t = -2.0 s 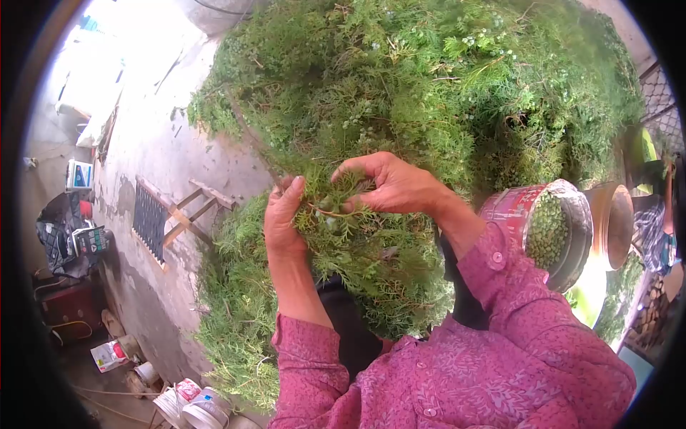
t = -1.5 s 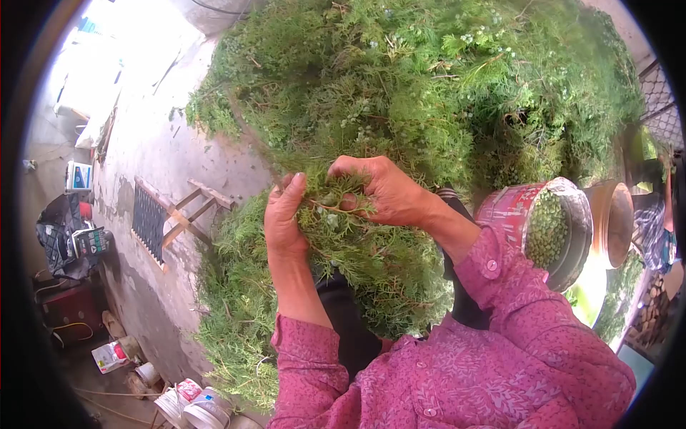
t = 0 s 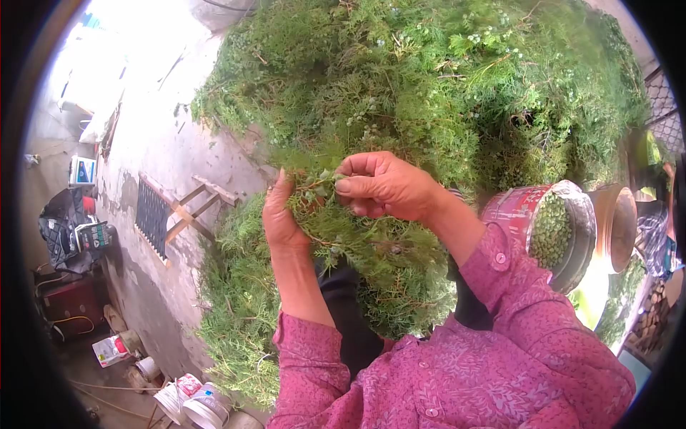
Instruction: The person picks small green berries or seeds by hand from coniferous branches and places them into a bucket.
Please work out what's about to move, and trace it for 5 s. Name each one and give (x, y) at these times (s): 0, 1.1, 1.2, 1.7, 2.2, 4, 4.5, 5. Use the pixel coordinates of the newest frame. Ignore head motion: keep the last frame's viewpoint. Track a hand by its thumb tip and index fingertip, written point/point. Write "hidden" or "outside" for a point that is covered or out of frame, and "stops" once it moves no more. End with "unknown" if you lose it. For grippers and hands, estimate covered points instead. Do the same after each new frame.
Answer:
large conifer branch: (343, 217) (345, 214) (344, 213) (344, 211) (344, 212) (366, 350) (370, 364) (348, 354)
left hand: (283, 172)/(295, 167) (299, 163)/(310, 156) (301, 163)/(311, 157) (313, 161)/(317, 163) (311, 165)/(318, 169) (267, 358)/(277, 341) (282, 391)/(283, 369) (265, 385)/(271, 365)
right hand: (341, 178)/(340, 186) (339, 193)/(339, 165) (339, 193)/(339, 167) (342, 195)/(338, 164) (346, 198)/(340, 170) (589, 258)/(589, 256) (594, 269)/(591, 260) (593, 270)/(586, 266)

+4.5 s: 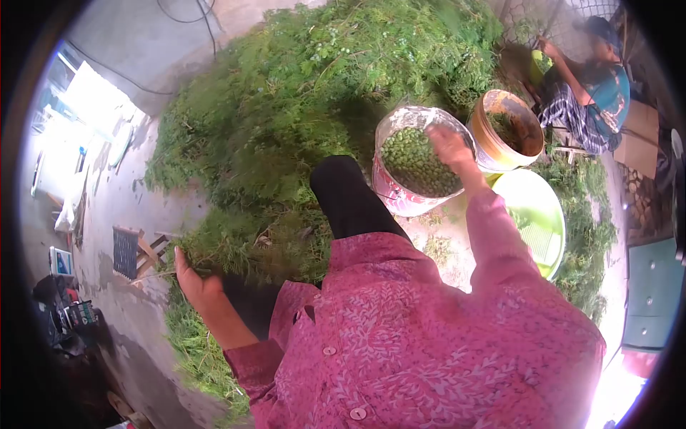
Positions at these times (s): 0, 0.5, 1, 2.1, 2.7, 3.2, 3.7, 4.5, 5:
large conifer branch: (241, 245) (224, 235) (204, 250) (203, 260) (200, 261) (204, 259) (194, 251) (202, 253) (197, 247)
left hand: (177, 250)/(182, 242) (171, 260)/(177, 246) (164, 271)/(169, 256) (158, 271)/(166, 254) (140, 281)/(151, 272) (143, 272)/(152, 262) (143, 261)/(153, 254) (145, 250)/(155, 241) (142, 258)/(149, 248)
right hand: (431, 131)/(434, 132) (430, 132)/(424, 135) (253, 221)/(244, 209) (235, 263)/(220, 251) (252, 242)/(243, 238) (399, 144)/(396, 131) (217, 241)/(211, 238) (224, 267)/(218, 261) (219, 260)/(215, 256)

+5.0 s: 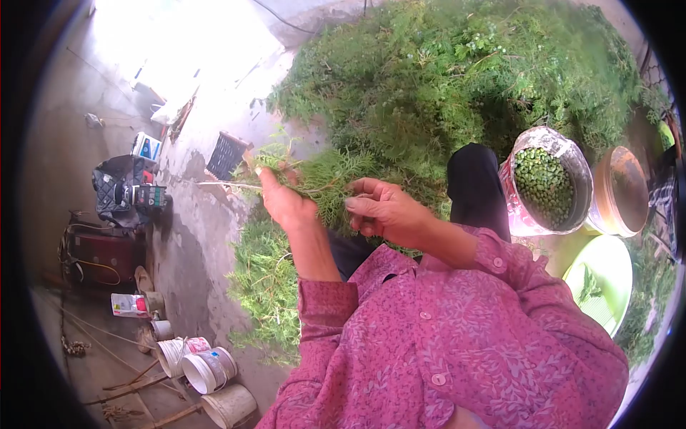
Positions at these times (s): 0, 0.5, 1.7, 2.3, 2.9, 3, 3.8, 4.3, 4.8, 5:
large conifer branch: (327, 180) (331, 186) (309, 186) (313, 163) (332, 182) (331, 181) (334, 181) (325, 173) (315, 179) (289, 222)
left hand: (260, 170)/(269, 163) (260, 166)/(269, 164) (212, 175)/(226, 168) (245, 149)/(263, 140) (247, 165)/(257, 141) (249, 177)/(269, 139) (267, 168)/(270, 158) (274, 178)/(270, 165) (265, 186)/(272, 176) (286, 212)/(302, 209)
right hand: (351, 201)/(345, 196) (359, 195)/(353, 183) (559, 152)/(568, 137) (371, 194)/(358, 149) (360, 196)/(353, 195) (352, 187)/(345, 189) (402, 145)/(383, 168) (383, 195)/(378, 182) (365, 190)/(360, 191) (369, 184)/(366, 191)

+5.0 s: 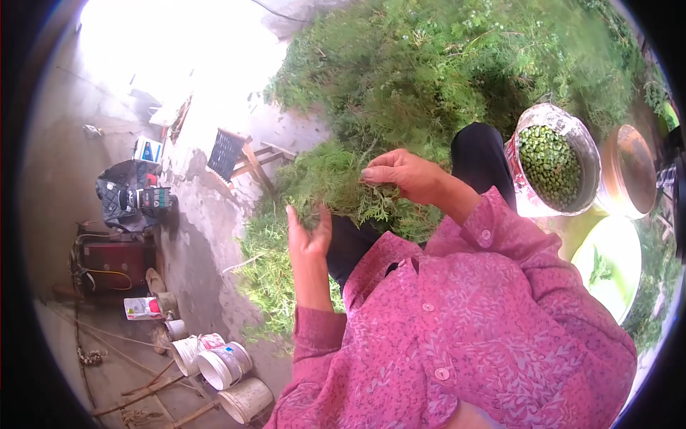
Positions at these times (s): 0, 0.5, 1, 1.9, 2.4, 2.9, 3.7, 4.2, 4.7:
small conifer sprig: (367, 198) (362, 216) (365, 207) (363, 200) (356, 207) (347, 196) (345, 202) (349, 202) (364, 210)
left hand: (285, 206)/(302, 200) (354, 213)/(342, 187) (353, 194)/(357, 200) (354, 188)/(358, 196) (329, 187)/(335, 187) (359, 196)/(356, 188) (364, 203)/(362, 198) (359, 209)/(361, 210) (379, 223)/(382, 223)
right hand: (366, 171)/(363, 179) (355, 189)/(356, 202) (400, 152)/(395, 166) (366, 202)/(368, 189) (388, 187)/(380, 185) (373, 180)/(365, 180) (365, 193)/(364, 192) (388, 165)/(385, 164) (365, 192)/(361, 183)

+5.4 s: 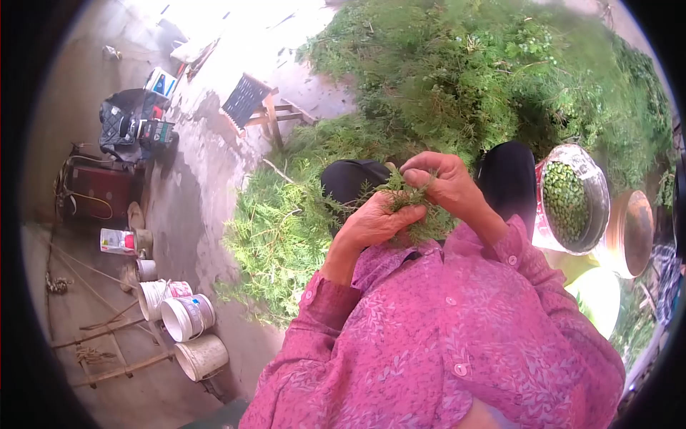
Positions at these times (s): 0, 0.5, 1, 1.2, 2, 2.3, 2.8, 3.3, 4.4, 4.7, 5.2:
small conifer sprig: (399, 193) (393, 201) (406, 196) (415, 189) (370, 202) (254, 202) hidden hidden hidden hidden hidden
conifer sprig with green berries: hidden hidden hidden hidden hidden hidden hidden hidden (410, 47) (402, 61) (387, 63)
left hand: (421, 209)/(421, 210) (408, 211)/(409, 220) (417, 204)/(420, 207) (421, 203)/(421, 205) (364, 219)/(364, 218) (251, 222)/(256, 222) (305, 251)/(302, 228) (397, 76)/(389, 68) (402, 52)/(395, 56) (390, 52)/(392, 53) (366, 48)/(377, 47)
right hand: (409, 175)/(404, 175) (449, 148)/(447, 150) (419, 198)/(418, 189) (425, 191)/(424, 184) (576, 202)/(577, 201) (572, 193)/(573, 194) (550, 144)/(552, 143) (437, 115)/(440, 116) (420, 73)/(422, 62) (407, 81)/(404, 68) (446, 48)/(441, 52)

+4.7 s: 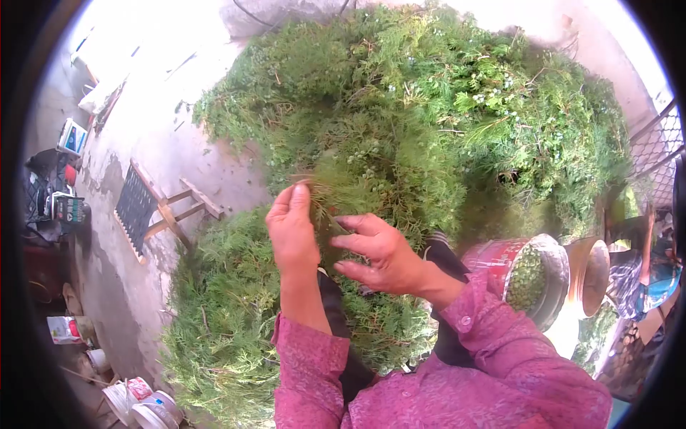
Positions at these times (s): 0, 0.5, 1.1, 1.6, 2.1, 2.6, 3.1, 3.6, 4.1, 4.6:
conifer sprig with green berries: (330, 202) (306, 210) (316, 210) (285, 241) (294, 243) (300, 248) (288, 242) (296, 244) (287, 236) (288, 231)
left hand: (309, 187)/(311, 182) (268, 184)/(286, 178) (264, 181)/(284, 175) (244, 200)/(253, 197) (256, 198)/(272, 193) (259, 223)/(273, 197) (242, 204)/(246, 213) (252, 208)/(263, 196) (247, 209)/(256, 208) (251, 207)/(271, 205)
right hand: (346, 262)/(339, 236) (408, 180)/(399, 185) (359, 217)/(351, 216) (364, 213)/(353, 211) (323, 241)/(322, 229) (333, 224)/(330, 218) (350, 213)/(346, 220) (331, 231)/(329, 229) (331, 237)/(327, 223) (329, 245)/(322, 228)

